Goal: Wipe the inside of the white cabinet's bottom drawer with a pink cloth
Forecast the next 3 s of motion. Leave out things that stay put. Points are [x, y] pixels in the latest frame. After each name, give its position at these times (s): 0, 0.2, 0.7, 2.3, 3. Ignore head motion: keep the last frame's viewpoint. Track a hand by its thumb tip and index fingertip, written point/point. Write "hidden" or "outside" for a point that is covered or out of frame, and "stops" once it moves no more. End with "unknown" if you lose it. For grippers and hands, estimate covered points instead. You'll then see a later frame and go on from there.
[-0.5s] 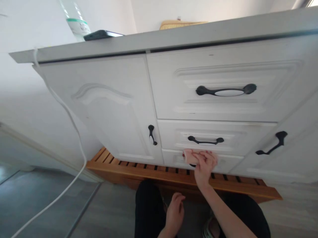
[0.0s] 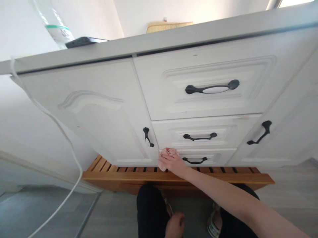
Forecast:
pink cloth: [166, 159] [206, 156] [184, 157] [217, 193] [215, 199]
left hand: [181, 225]/[184, 219] [182, 225]/[185, 220] [184, 225]/[187, 221] [220, 212]/[210, 189] [209, 210]/[207, 192]
right hand: [164, 164]/[160, 160] [208, 161]/[197, 158] [190, 160]/[180, 157] [221, 192]/[215, 185] [214, 198]/[212, 191]

